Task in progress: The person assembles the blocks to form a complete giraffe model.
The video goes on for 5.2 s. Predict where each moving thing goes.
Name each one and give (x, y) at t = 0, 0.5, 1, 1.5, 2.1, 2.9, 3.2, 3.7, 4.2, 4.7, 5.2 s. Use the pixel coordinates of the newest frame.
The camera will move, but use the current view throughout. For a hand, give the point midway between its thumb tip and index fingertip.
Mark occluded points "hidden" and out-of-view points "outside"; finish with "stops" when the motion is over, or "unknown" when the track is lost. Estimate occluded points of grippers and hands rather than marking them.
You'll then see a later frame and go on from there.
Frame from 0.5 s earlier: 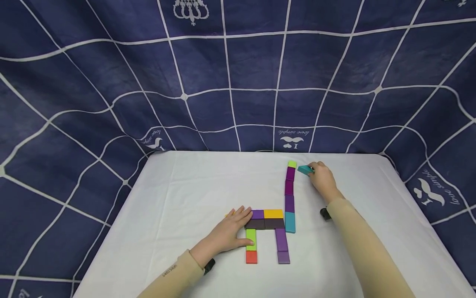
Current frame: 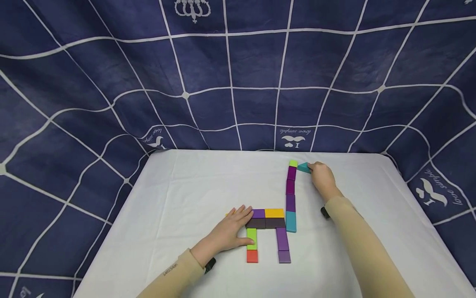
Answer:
right hand: (311, 167) (311, 166) (308, 167) (303, 168) (288, 207) (278, 229) (278, 231) (278, 233) unknown

